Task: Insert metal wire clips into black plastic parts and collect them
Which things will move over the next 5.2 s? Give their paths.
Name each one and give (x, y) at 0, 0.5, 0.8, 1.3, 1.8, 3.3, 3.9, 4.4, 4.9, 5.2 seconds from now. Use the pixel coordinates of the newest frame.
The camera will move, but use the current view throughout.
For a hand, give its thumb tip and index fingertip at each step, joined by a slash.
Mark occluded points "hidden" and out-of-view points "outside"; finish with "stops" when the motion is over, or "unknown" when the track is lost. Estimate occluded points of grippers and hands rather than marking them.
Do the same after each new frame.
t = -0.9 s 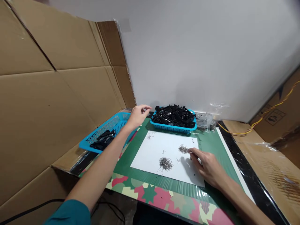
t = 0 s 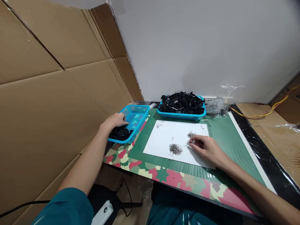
long black plastic part: hidden (124, 113) (131, 106) (172, 119) (187, 121) (194, 128) (195, 127) (196, 128) (198, 129) (195, 134)
left hand: (128, 125)/(123, 123) (128, 115)/(124, 115) (132, 101)/(132, 102) (174, 108)/(171, 115) (186, 127)/(185, 120) (193, 133)/(193, 136) (197, 137)/(193, 126) (196, 138)/(194, 128) (193, 132)/(197, 132) (194, 135)/(199, 133)
right hand: (191, 143)/(189, 144) (191, 144)/(189, 147) (190, 146)/(188, 148) (194, 141)/(196, 145) (200, 131)/(200, 133) (194, 133)/(195, 135) (199, 138)/(195, 139) (197, 140)/(195, 142) (196, 136)/(194, 136) (201, 137)/(198, 141)

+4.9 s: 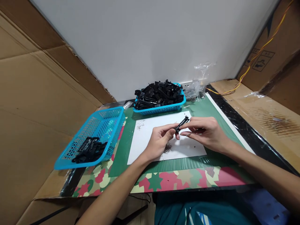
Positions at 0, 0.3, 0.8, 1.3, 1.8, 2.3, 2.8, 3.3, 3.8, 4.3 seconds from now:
long black plastic part: (182, 123) (181, 129) (185, 137) (186, 138) (185, 138) (169, 118) (163, 120) (168, 122) (173, 121) (176, 122)
thin metal pin tool: hidden hidden hidden (186, 120) (186, 122) (185, 125) (183, 127) (182, 130) (187, 121) hidden
left hand: (177, 129)/(182, 126) (180, 131)/(184, 127) (183, 142)/(181, 137) (183, 142)/(182, 140) (182, 141)/(182, 141) (168, 122)/(164, 122) (162, 123)/(159, 121) (167, 125)/(171, 123) (173, 128)/(177, 128) (176, 129)/(177, 133)
right hand: (182, 132)/(179, 132) (187, 131)/(185, 136) (189, 131)/(184, 135) (179, 128)/(182, 130) (181, 131)/(185, 137) (186, 121)/(184, 125) (179, 134)/(178, 135) (180, 135)/(183, 139) (179, 129)/(182, 131) (178, 132)/(179, 131)

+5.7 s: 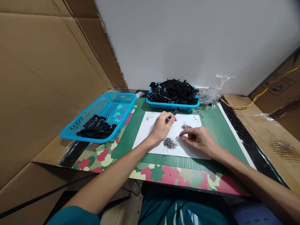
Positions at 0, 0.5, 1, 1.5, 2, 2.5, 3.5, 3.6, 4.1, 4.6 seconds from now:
long black plastic part: (174, 114) (174, 116) (177, 119) (187, 121) (180, 118) (175, 112) (183, 117) (182, 117) (185, 121) (180, 115)
thin metal pin tool: hidden hidden hidden (196, 137) (190, 134) (186, 139) hidden hidden hidden (187, 131)
left hand: (175, 117)/(176, 122) (175, 119)/(177, 124) (178, 122)/(179, 127) (186, 127)/(185, 132) (177, 122)/(179, 126) (175, 116)/(176, 122) (184, 127)/(186, 124) (184, 126)/(185, 125) (183, 126)/(184, 130) (179, 119)/(183, 123)
right hand: (182, 137)/(180, 138) (178, 141)/(177, 142) (183, 135)/(184, 138) (192, 131)/(187, 131) (185, 130)/(182, 130) (183, 135)/(178, 136) (185, 125)/(185, 125) (184, 125)/(183, 125) (187, 129)/(184, 128) (186, 132)/(184, 135)

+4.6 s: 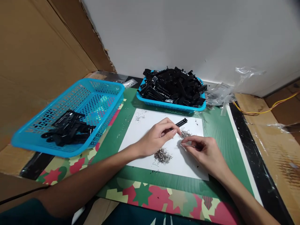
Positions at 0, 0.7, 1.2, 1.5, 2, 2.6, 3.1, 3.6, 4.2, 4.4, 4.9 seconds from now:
long black plastic part: (180, 124) (179, 125) (179, 124) (179, 124) (178, 125) (179, 127) (180, 127) (180, 127) (185, 137) (185, 136) (181, 129)
thin metal pin tool: (186, 144) (186, 147) (190, 141) (204, 132) (206, 134) (206, 135) hidden hidden hidden hidden hidden
left hand: (178, 131)/(182, 134) (177, 132)/(181, 136) (177, 131)/(181, 135) (177, 131)/(180, 136) (177, 132)/(180, 137) (177, 135)/(180, 139) (177, 134)/(181, 138) (178, 135)/(182, 139) (184, 148)/(187, 149) (185, 148)/(184, 149) (180, 140)/(179, 144)
right hand: (185, 146)/(182, 147) (187, 146)/(182, 145) (190, 142)/(185, 142) (199, 133)/(199, 135) (198, 135)/(201, 138) (200, 135)/(200, 138) (199, 131)/(197, 131) (197, 132)/(195, 132) (189, 144)/(187, 146) (186, 145)/(185, 146) (184, 144)/(180, 143)

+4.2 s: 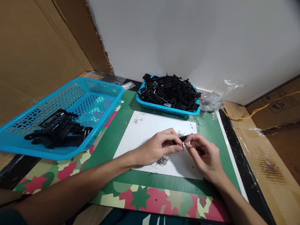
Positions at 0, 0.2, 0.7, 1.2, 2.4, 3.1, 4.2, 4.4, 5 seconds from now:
long black plastic part: (183, 138) (183, 137) (180, 131) (182, 131) (186, 154) (184, 154) (184, 154) (185, 153) (164, 112)
thin metal pin tool: hidden hidden hidden hidden (193, 152) (192, 155) (198, 147) (200, 148) (212, 149)
left hand: (184, 148)/(185, 150) (184, 148)/(183, 150) (179, 141)/(178, 145) (177, 141)/(184, 140) (184, 162)/(185, 157) (184, 160)/(184, 158) (182, 159)/(184, 157) (183, 159)/(185, 156) (161, 114)/(163, 110)
right hand: (187, 145)/(185, 147) (185, 146)/(183, 147) (182, 145)/(179, 145) (189, 141)/(188, 144) (190, 154)/(193, 162) (191, 156)/(191, 160) (197, 147)/(196, 150) (196, 148)/(197, 152) (210, 150)/(203, 152)

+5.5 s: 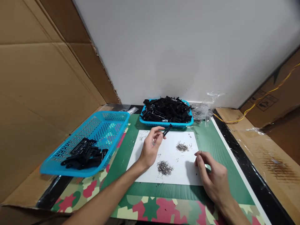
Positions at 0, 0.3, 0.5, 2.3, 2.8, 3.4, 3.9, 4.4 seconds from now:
long black plastic part: (166, 131) (161, 132) (162, 124) hidden hidden hidden hidden hidden
thin metal pin tool: (199, 154) (197, 156) (195, 154) hidden hidden hidden (197, 147) (186, 153)
left hand: (162, 133)/(163, 129) (158, 131)/(159, 131) (161, 127)/(159, 127) (152, 97)/(147, 100) (144, 93)/(144, 96) (110, 138)/(107, 142) (100, 153)/(96, 152) (92, 141)/(84, 140)

